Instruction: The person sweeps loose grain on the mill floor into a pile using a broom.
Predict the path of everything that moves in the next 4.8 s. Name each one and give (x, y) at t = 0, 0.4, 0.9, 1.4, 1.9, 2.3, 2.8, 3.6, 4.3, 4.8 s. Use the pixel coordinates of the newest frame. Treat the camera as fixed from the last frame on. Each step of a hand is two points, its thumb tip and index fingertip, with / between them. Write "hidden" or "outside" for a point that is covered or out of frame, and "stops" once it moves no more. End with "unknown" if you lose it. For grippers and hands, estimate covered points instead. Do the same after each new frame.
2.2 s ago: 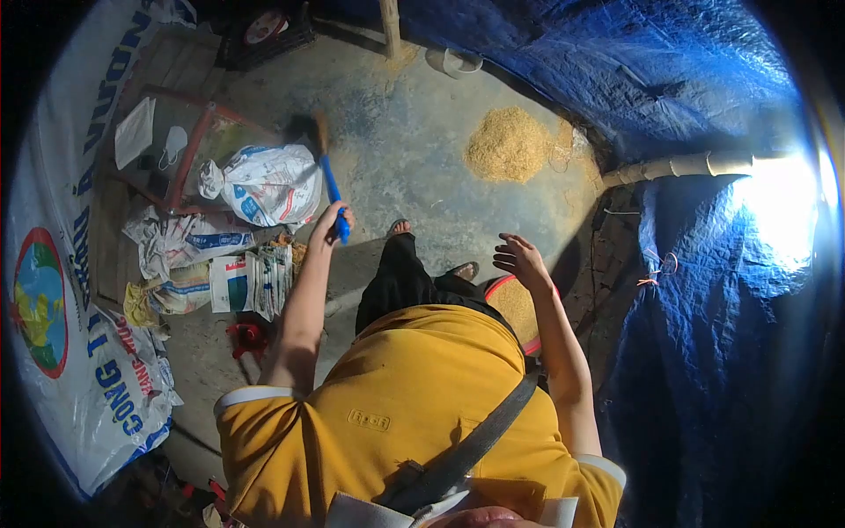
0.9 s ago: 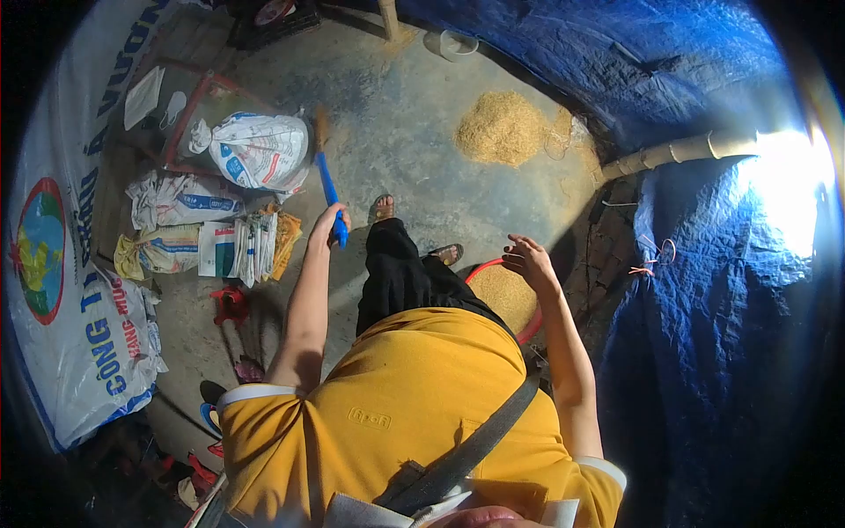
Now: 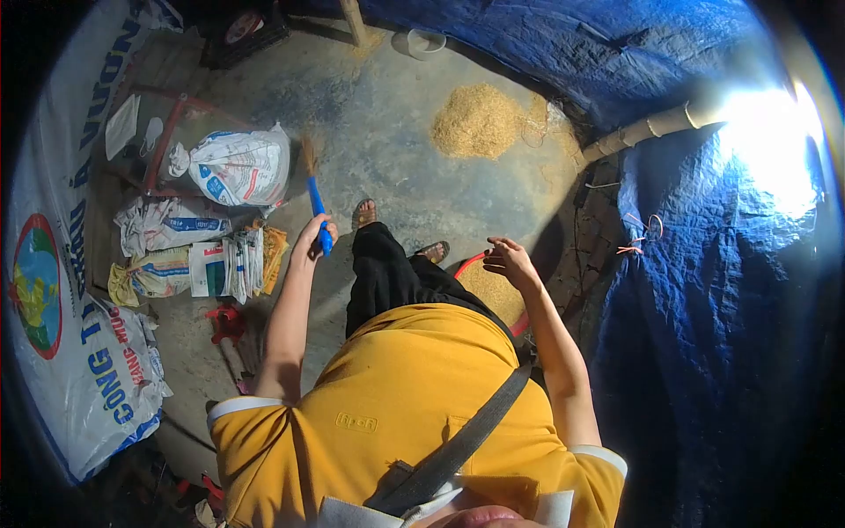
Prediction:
straw broom with blue handle: (314, 194) (402, 185) (343, 158) (357, 117) (357, 98) (355, 58) (408, 74) (403, 82) (424, 141) (401, 149)
left hand: (335, 215)/(332, 222) (401, 219)/(398, 226) (368, 177)/(363, 184) (350, 165)/(342, 169) (363, 131)/(357, 133) (346, 101)/(338, 103) (392, 107)/(387, 110) (387, 108)/(375, 111) (434, 167)/(428, 170) (406, 179)/(399, 184)
right hand: (499, 242)/(490, 239) (497, 236)/(488, 233) (515, 253)/(507, 249) (509, 228)/(500, 225) (484, 190)/(475, 188) (492, 177)/(485, 175) (485, 180)/(480, 178) (475, 187)/(469, 184) (507, 230)/(500, 226) (509, 254)/(501, 250)

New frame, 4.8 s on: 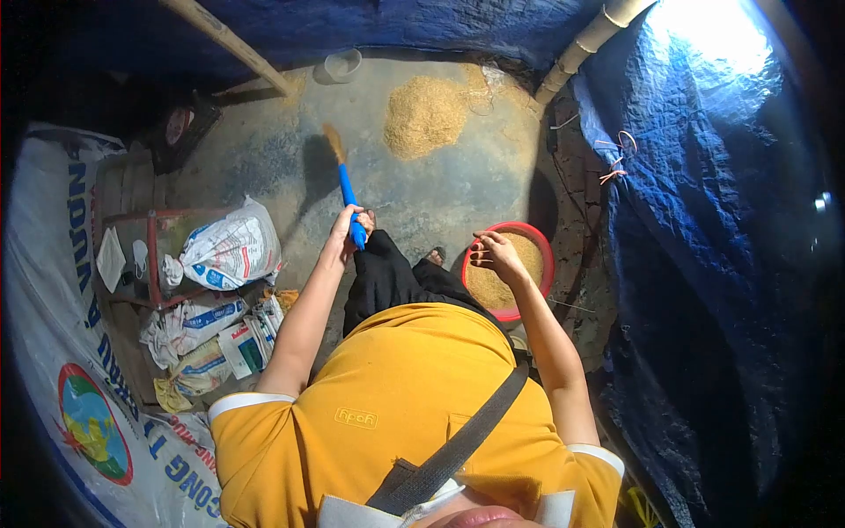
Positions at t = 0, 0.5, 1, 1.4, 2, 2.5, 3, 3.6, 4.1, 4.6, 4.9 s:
straw broom with blue handle: (346, 185) (364, 210) (290, 292) (273, 302) (293, 307) (283, 334) (324, 270) (349, 309) (413, 256) (401, 286) (439, 228)
left hand: (363, 209)/(358, 217) (377, 258)/(368, 266) (316, 297)/(318, 302) (293, 355)/(292, 361) (303, 336)/(304, 343) (298, 339)/(299, 343) (326, 308)/(327, 315) (352, 324)/(356, 328) (325, 316)/(326, 316) (341, 300)/(342, 300) (349, 298)/(350, 298)
right hand: (484, 237)/(476, 236) (474, 260)/(467, 260) (437, 267)/(432, 267) (385, 278)/(382, 277) (359, 297)/(356, 296) (388, 295)/(385, 295) (381, 292)/(377, 291) (375, 311)/(373, 315) (428, 306)/(431, 312) (443, 282)/(449, 286) (458, 278)/(464, 282)

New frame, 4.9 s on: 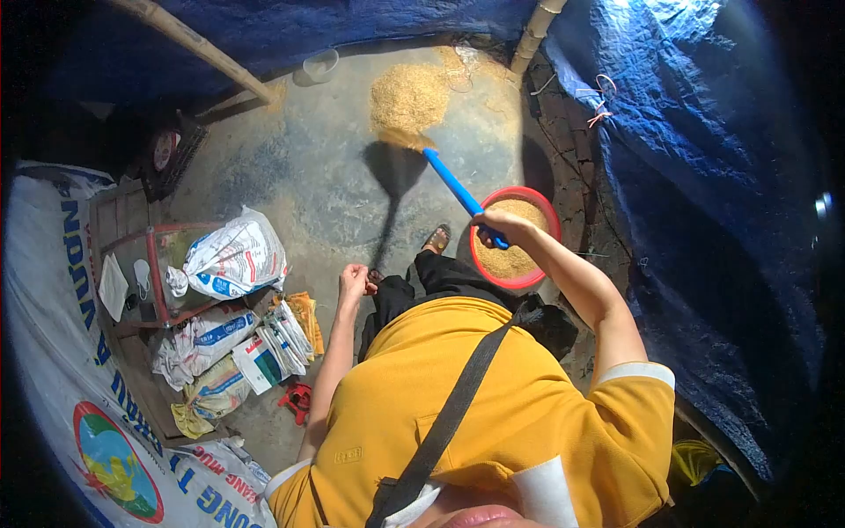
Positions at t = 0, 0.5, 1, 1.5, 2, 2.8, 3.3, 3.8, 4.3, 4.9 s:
straw broom with blue handle: (446, 176) (452, 201) (517, 156) (465, 129) (442, 136) (312, 101) (363, 83) (384, 106) (406, 80) (430, 78)
left hand: (365, 267)/(366, 268) (384, 227)/(383, 229) (381, 211)/(381, 213) (365, 164)/(364, 167) (339, 136)/(338, 138) (307, 122)/(305, 123) (306, 140)/(305, 142) (316, 123)/(314, 124) (315, 136)/(314, 138) (326, 137)/(325, 138)
right hand: (474, 222)/(480, 225) (486, 196)/(492, 201) (554, 204)/(550, 211) (466, 147)/(471, 153) (440, 155)/(435, 159) (357, 122)/(356, 128) (387, 108)/(391, 111) (423, 127)/(422, 133) (449, 146)/(449, 153) (454, 128)/(446, 129)

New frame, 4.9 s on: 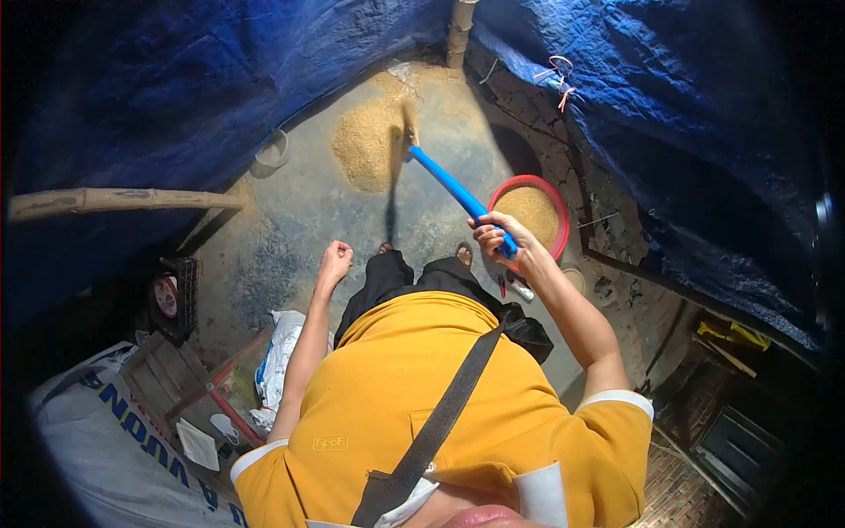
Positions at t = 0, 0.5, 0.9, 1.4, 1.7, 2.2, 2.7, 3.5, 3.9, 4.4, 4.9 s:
straw broom with blue handle: (438, 173) (454, 224) (457, 233) (453, 280) (439, 291) (411, 288) (390, 280) (357, 298) (294, 289) (239, 273) (232, 218)
left hand: (349, 251)/(347, 250) (354, 248)/(352, 247) (381, 260)/(379, 258) (488, 312)/(486, 327) (474, 336)/(467, 347) (447, 332)/(447, 332) (387, 308)/(395, 313) (362, 346)/(356, 341) (261, 338)/(264, 332) (179, 312)/(190, 310) (179, 234)/(184, 236)
right hand: (485, 218)/(478, 221) (470, 229)/(468, 236) (476, 250)/(474, 256) (511, 344)/(507, 347) (495, 377)/(491, 374) (467, 377)/(459, 368) (452, 378)/(441, 366) (425, 378)/(416, 373) (348, 364)/(346, 358) (239, 346)/(239, 342) (210, 271)/(212, 270)

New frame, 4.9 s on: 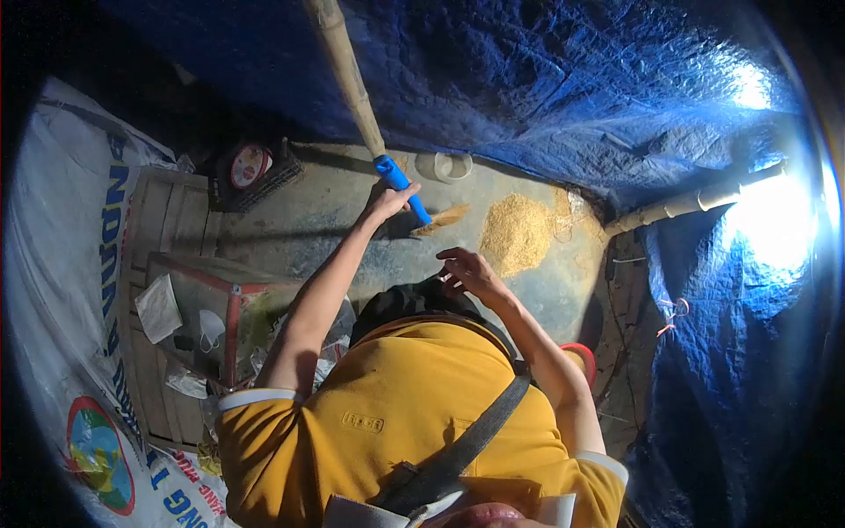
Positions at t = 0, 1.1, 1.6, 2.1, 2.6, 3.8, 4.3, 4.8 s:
straw broom with blue handle: (411, 197) (384, 151) (381, 143) (382, 149) (394, 174) stops
left hand: (418, 187)/(411, 188) (369, 105)/(356, 108) (377, 95)/(357, 100) (386, 131)/(377, 139) (439, 166)/(442, 169) (561, 341)/(562, 337) (610, 477)/(597, 485) (620, 494)/(609, 504)
right hand: (449, 264)/(441, 260) (445, 165)/(441, 168) (444, 156)/(440, 158) (454, 163)/(449, 163) (509, 225)/(506, 219) (563, 419)/(561, 413) (671, 360)/(670, 352) (634, 389)/(634, 385)

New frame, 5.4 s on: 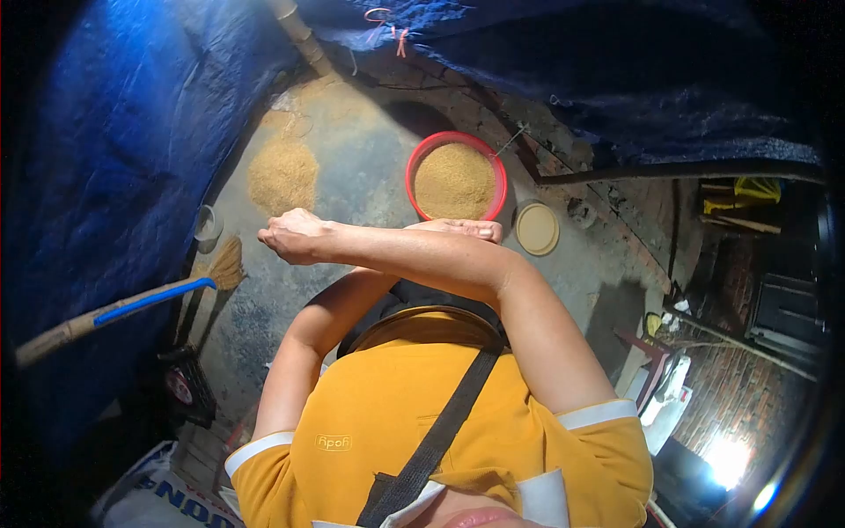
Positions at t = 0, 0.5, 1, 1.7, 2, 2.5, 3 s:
left hand: (492, 231)/(504, 256) (429, 317)/(449, 339) (440, 377)/(461, 395) (500, 390)/(522, 378) (512, 431)/(530, 420) (490, 477)/(504, 465) (529, 469)/(542, 457)
right hand: (280, 241)/(278, 239) (256, 347)/(258, 341) (261, 409)/(263, 402) (363, 450)/(356, 446) (391, 469)/(384, 467) (419, 491)/(415, 489) (436, 492)/(432, 489)

